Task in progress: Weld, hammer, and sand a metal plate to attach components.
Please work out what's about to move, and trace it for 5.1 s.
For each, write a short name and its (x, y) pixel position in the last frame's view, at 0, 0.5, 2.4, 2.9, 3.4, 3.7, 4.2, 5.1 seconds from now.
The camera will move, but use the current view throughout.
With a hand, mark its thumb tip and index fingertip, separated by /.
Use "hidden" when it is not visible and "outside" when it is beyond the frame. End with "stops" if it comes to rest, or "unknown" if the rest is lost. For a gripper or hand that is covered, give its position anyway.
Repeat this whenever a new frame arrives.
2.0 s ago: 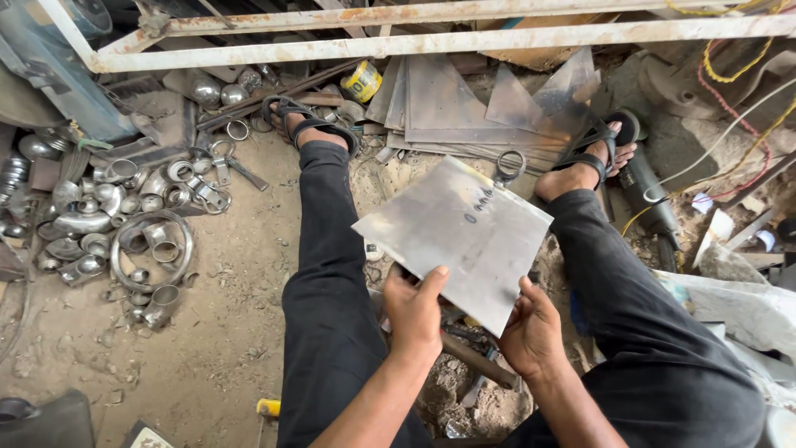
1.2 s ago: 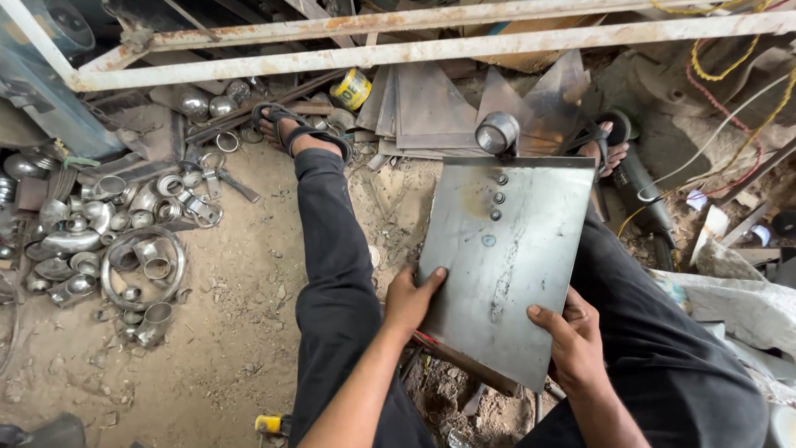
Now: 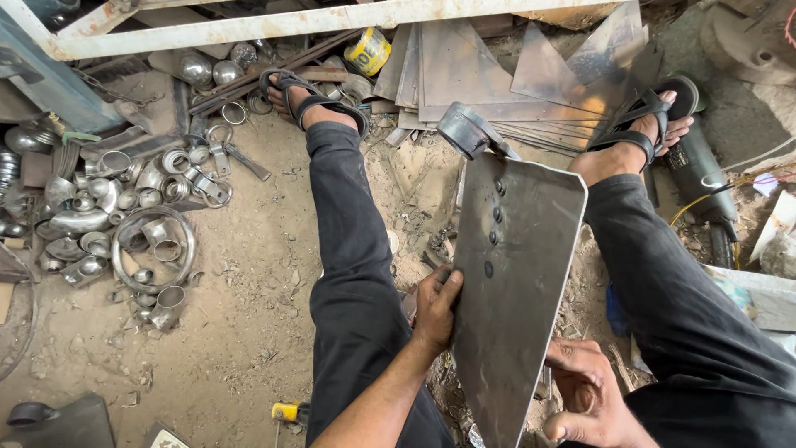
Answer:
steel plate with welded ring socket: (512, 292) (525, 276) (588, 268) (578, 265) (553, 272) (529, 277) (482, 245) (451, 218)
right hand: (561, 436)/(523, 343) (622, 394)/(559, 320) (586, 291)/(571, 300) (589, 289)/(569, 305) (586, 290)/(554, 287) (584, 287)/(546, 277) (543, 277)/(528, 273) (538, 356)/(549, 353)

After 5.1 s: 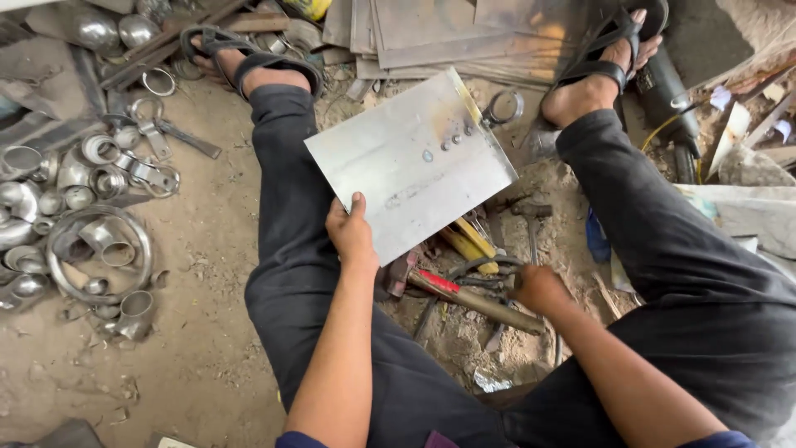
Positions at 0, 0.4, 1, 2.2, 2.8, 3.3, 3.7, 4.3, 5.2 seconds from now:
steel plate with welded ring socket: (410, 168) (408, 160) (408, 166) (410, 123) (397, 130) (391, 133) (391, 137) (393, 135) (399, 136)
dark steel chisel with blue mark: (499, 332) (499, 332) (490, 326) (429, 128) (401, 141) (381, 111) (351, 105) (403, 148) (407, 118)
left hand: (360, 194)/(357, 183) (359, 190)/(358, 181) (361, 192)/(362, 182) (386, 120)/(375, 93) (378, 126)/(372, 90) (370, 129)/(368, 97) (368, 130)/(365, 97) (370, 132)/(367, 97) (378, 135)/(371, 99)
right hand: (510, 287)/(519, 282) (499, 295)/(519, 288) (496, 292)/(511, 284) (476, 146)/(488, 121) (478, 160)/(486, 147) (482, 131)/(503, 112) (479, 117)/(503, 100) (490, 165)/(484, 148) (471, 129)/(480, 105)

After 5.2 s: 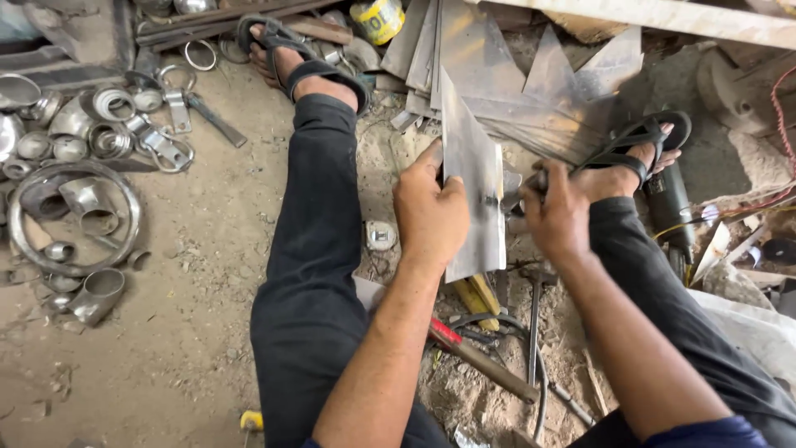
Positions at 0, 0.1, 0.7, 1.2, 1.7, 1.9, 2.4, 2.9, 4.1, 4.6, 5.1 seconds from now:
steel plate with welded ring socket: (473, 184) (471, 186) (471, 183) (438, 216) (446, 224) (440, 220) (448, 220) (449, 224) (462, 230) stops
dark steel chisel with blue mark: (532, 184) (539, 182) (538, 184) (560, 267) (534, 162) (471, 203) (521, 167) (475, 254) (567, 362) stops
left hand: (451, 178)/(453, 138) (452, 177)/(451, 140) (451, 180)/(452, 137) (391, 211)/(386, 184) (395, 222)/(398, 213) (398, 224)/(398, 209) (403, 226)/(402, 213) (403, 229)/(404, 218) (410, 223)/(409, 212) (409, 218)/(414, 212) (403, 210)/(408, 207)
right hand: (524, 187)/(541, 168) (526, 182)/(546, 163) (533, 184)/(547, 172) (568, 260)/(595, 241) (525, 167)/(539, 147) (486, 196)/(488, 184) (515, 171)/(520, 158) (493, 261)/(494, 242) (368, 330)/(366, 310) (361, 317)/(362, 302) (375, 343)/(378, 338)

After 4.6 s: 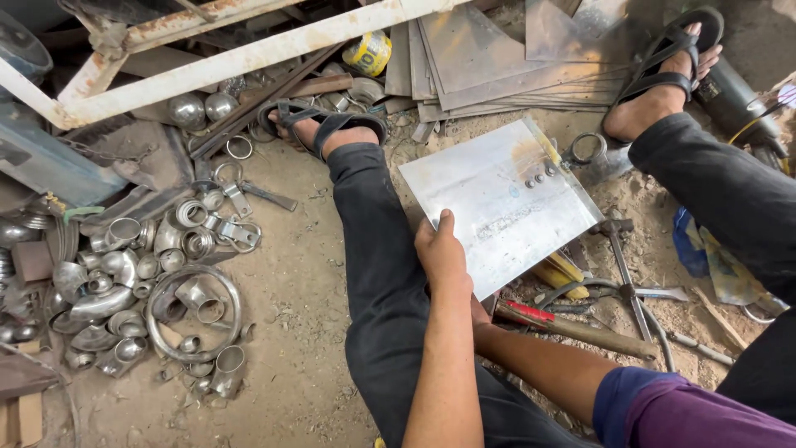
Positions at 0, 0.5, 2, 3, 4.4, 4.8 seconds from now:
small rectangular metal sheet: hidden hidden (454, 236) (506, 165) (586, 205) (585, 206)
left hand: (445, 211)/(450, 206) (438, 207)/(442, 204) (409, 232)/(449, 209) (434, 234)/(447, 229) stops
right hand: (443, 323)/(439, 309) (461, 340)/(462, 335) (482, 247)/(475, 222) (509, 200)/(502, 178) (595, 245)/(599, 224) (599, 237)/(589, 220)

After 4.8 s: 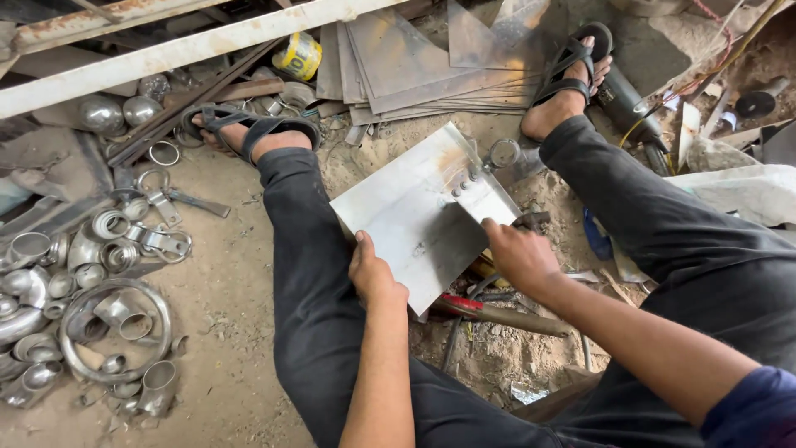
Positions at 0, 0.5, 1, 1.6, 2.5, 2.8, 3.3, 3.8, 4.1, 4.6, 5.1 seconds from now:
steel plate with welded ring socket: (423, 214) (420, 208) (416, 214) (430, 205) (414, 229) (415, 232) (408, 226) (416, 220) stops
small rectangular metal sheet: (483, 205) (428, 272) (457, 261) (411, 258) (408, 205) (415, 145) (416, 119) (417, 159) (442, 132) (473, 114) (451, 126)
left hand: (357, 233)/(369, 230) (358, 232)/(367, 231) (354, 239)/(368, 233) (336, 250)/(371, 234) (357, 238)/(375, 241) (368, 241)/(373, 235) (366, 242)/(372, 235) (367, 241)/(373, 234) (368, 240)/(373, 235) (368, 234)/(374, 227) (369, 231)/(375, 224)
right hand: (506, 233)/(498, 218) (466, 276)/(466, 268) (457, 268)/(469, 228) (407, 263)/(414, 224) (411, 213)/(423, 186) (424, 171)/(428, 147) (428, 152)/(422, 129) (423, 162)/(413, 142) (440, 137)/(432, 125) (469, 114)/(483, 111) (467, 144)/(470, 132)

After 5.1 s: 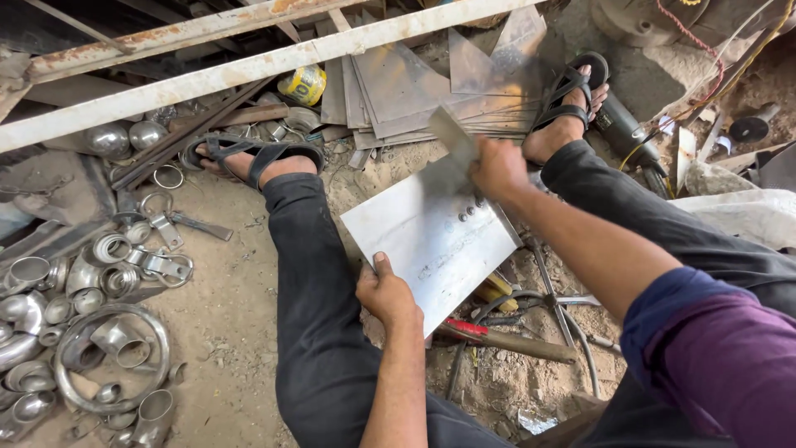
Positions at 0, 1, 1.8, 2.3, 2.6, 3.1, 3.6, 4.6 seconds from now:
steel plate with welded ring socket: (432, 239) (426, 247) (422, 243) (398, 230) (393, 227) (389, 232) (391, 230) (397, 214)
small rectangular metal sheet: (459, 147) (403, 194) (481, 189) (473, 208) (428, 251) (416, 231) (378, 243) (383, 263)
left hand: (380, 253)/(385, 245) (385, 248)/(397, 249) (367, 246)/(373, 241) (349, 245)/(353, 235) (341, 244)/(348, 233) (336, 247)/(341, 235) (337, 249)/(343, 236) (291, 280)/(333, 237)
right hand: (475, 165)/(478, 153) (429, 207)/(433, 196) (478, 213)/(492, 201) (491, 231)/(493, 204) (457, 264)/(463, 244) (436, 240)/(442, 226) (412, 242)/(420, 212) (389, 273)/(399, 239)

